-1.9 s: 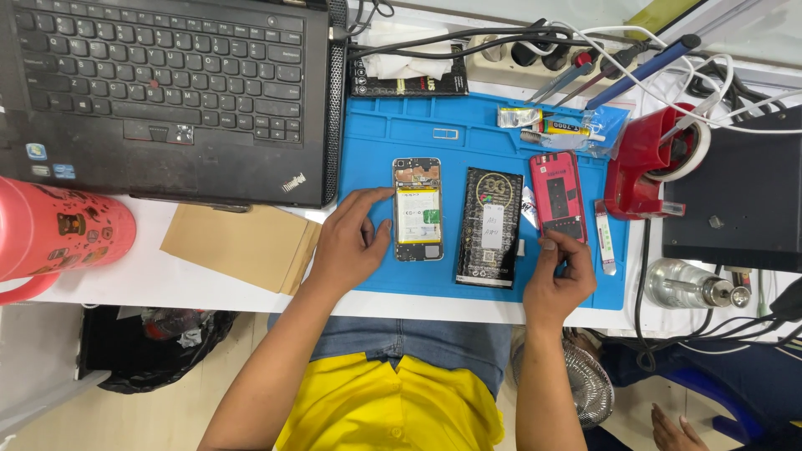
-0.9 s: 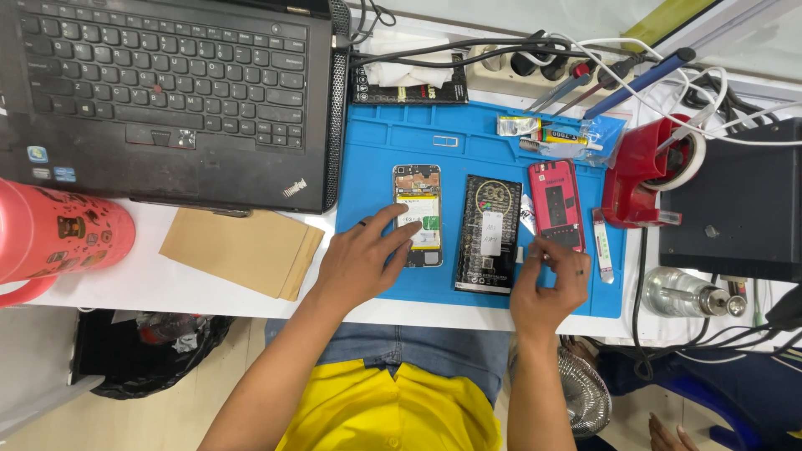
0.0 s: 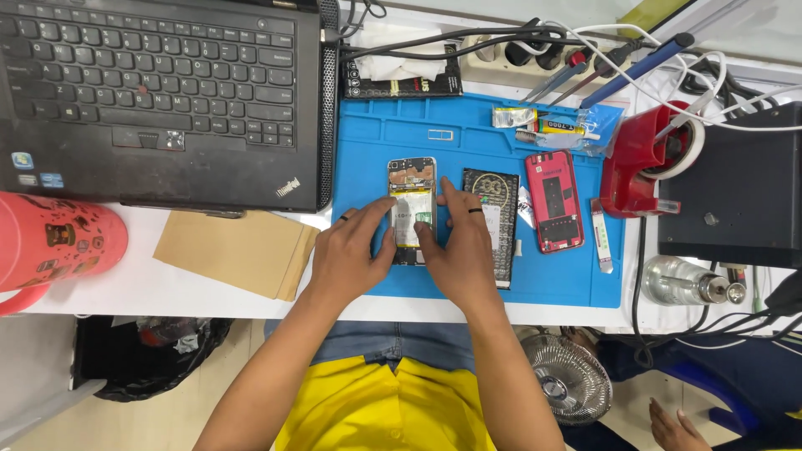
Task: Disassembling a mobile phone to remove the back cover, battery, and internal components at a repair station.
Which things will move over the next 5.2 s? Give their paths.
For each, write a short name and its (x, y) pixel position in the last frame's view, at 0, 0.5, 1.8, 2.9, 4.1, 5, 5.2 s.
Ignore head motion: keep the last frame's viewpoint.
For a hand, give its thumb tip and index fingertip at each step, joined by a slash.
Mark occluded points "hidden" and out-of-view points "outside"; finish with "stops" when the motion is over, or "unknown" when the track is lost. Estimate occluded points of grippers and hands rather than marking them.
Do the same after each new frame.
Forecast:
opened phone body: (412, 210) (417, 200) (420, 210) (425, 211) (415, 204) (405, 191) (405, 191)
white and yellow phone battery: (412, 217) (415, 210) (418, 221) (421, 222) (415, 216) (405, 202) (406, 201)
left hand: (387, 227)/(396, 201) (391, 212)/(382, 170) (419, 222)/(431, 192) (419, 224)/(429, 178) (415, 214)/(429, 182) (414, 229)/(386, 148) (415, 229)/(386, 149)
right hand: (424, 227)/(443, 183) (430, 220)/(447, 176) (450, 213)/(463, 175) (451, 207)/(454, 199) (475, 198)/(461, 174) (441, 225)/(439, 205) (435, 221)/(434, 201)

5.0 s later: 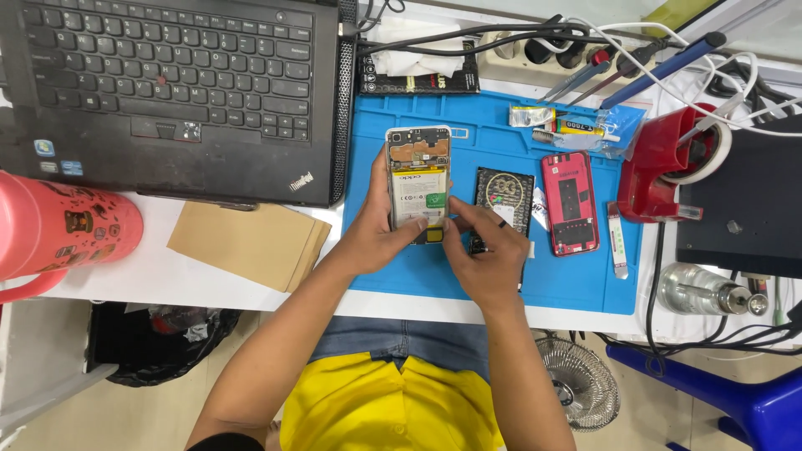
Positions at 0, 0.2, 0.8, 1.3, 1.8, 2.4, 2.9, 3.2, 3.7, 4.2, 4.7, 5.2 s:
left hand: (426, 225)/(401, 142) (427, 225)/(401, 142) (427, 224)/(399, 146) (433, 225)/(401, 146) (423, 224)/(398, 150) (423, 224)/(398, 148) (422, 223)/(399, 148) (421, 221)/(398, 148) (422, 222)/(398, 147) (425, 219)/(393, 147) (417, 219)/(390, 145) (418, 210)/(390, 140)
right hand: (454, 221)/(452, 201) (447, 217)/(448, 196) (449, 213)/(449, 199) (443, 210)/(450, 194) (442, 203)/(443, 195) (432, 208)/(441, 196) (443, 201)/(441, 194) (434, 203)/(442, 193) (435, 204)/(441, 194) (434, 202)/(435, 197) (458, 195)/(452, 204) (437, 190)/(438, 188)

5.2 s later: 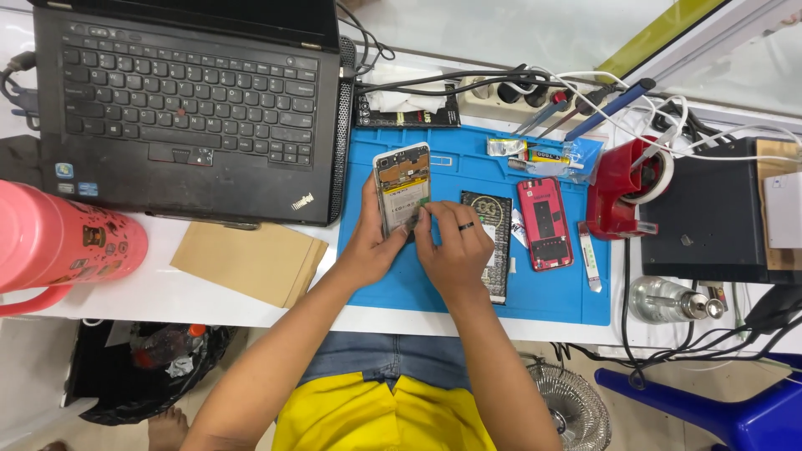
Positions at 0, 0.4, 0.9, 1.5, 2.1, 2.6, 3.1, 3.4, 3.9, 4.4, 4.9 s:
opened phone body: (402, 193) (408, 193) (405, 195) (392, 191) (402, 198) (399, 201) (402, 206) (406, 208) (409, 212) (412, 212) (403, 208)
white and yellow phone battery: (405, 203) (409, 203) (406, 205) (440, 207) (500, 201) (415, 254) (419, 243) stops
left hand: (409, 226)/(384, 163) (408, 225)/(391, 161) (405, 219)/(400, 162) (374, 203)/(380, 160) (377, 207)/(401, 162) (380, 209)/(400, 162) (387, 214)/(413, 177) (386, 209)/(418, 183) (394, 211)/(419, 183) (403, 214)/(422, 184) (380, 200)/(419, 182)
right hand: (426, 207)/(426, 205) (452, 209)/(442, 214) (434, 208)/(432, 213) (453, 212)/(470, 203) (514, 214)/(525, 200) (430, 234)/(426, 212) (459, 217)/(447, 200) (434, 256)/(432, 257) (364, 271)/(394, 264) (368, 256)/(401, 248) (466, 386)/(467, 379)

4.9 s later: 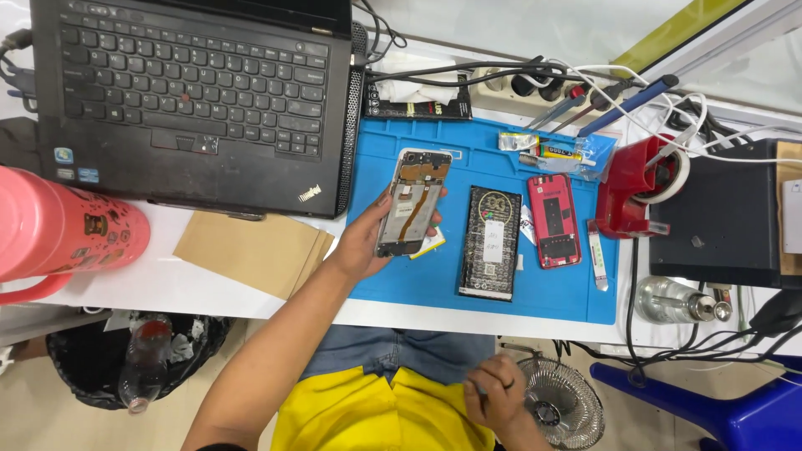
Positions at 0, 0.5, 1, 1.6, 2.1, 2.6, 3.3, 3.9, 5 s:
opened phone body: (414, 203) (404, 193) (405, 194) (402, 195) (400, 192) (397, 190) (394, 189) stops
black smartphone: hidden hidden hidden hidden (520, 447) (656, 318) (647, 296) (625, 290) (679, 294)
left hand: (391, 194)/(430, 176) (379, 184)/(421, 164) (380, 186)/(420, 164) (377, 185)/(418, 165) (376, 182)/(418, 163) (373, 182)/(415, 165) (369, 182)/(413, 162) (364, 178)/(411, 163) (362, 178)/(410, 164)
right hand: (470, 382)/(471, 375) (489, 419)/(487, 423) (494, 413)/(484, 392) (511, 439)/(484, 443) outside/(511, 443) (682, 325)/(631, 284) (680, 296)/(638, 267) (602, 290)/(650, 278) (515, 302)/(510, 298)

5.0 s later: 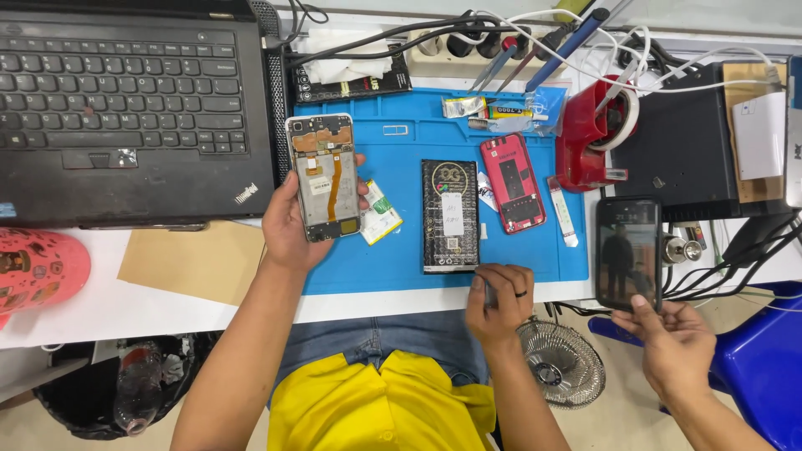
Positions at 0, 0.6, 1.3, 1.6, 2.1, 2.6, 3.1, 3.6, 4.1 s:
right hand: (480, 275)/(475, 271) (488, 274)/(482, 271) (496, 281)/(488, 280) (454, 298)/(443, 291) (676, 342)/(667, 328) (463, 296)/(458, 294) (489, 273)/(484, 274) stops

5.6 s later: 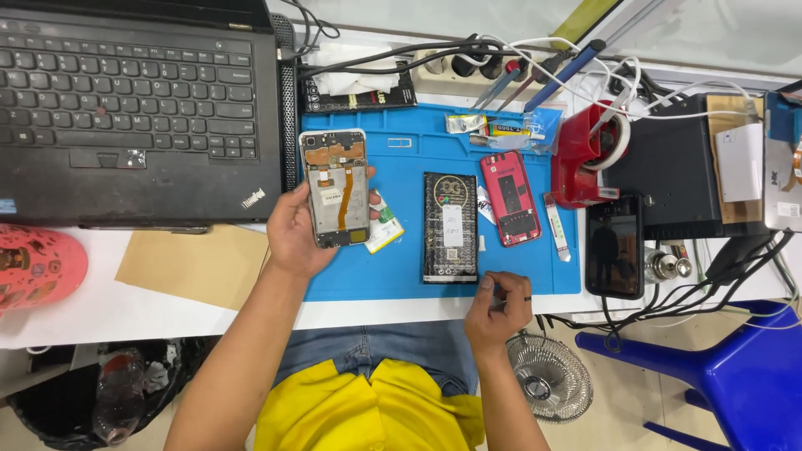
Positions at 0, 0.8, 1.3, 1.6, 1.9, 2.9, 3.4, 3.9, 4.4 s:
opened phone body: (337, 188) (338, 188) (335, 188) (336, 187) (336, 188) (337, 186) (337, 189) (347, 192) (376, 208)
left hand: (305, 182)/(346, 153) (307, 182)/(349, 152) (303, 180)/(345, 152) (305, 183)/(347, 153) (305, 182)/(347, 153) (306, 181)/(346, 150) (306, 184)/(347, 152) (317, 184)/(363, 160) (356, 209)/(382, 175)

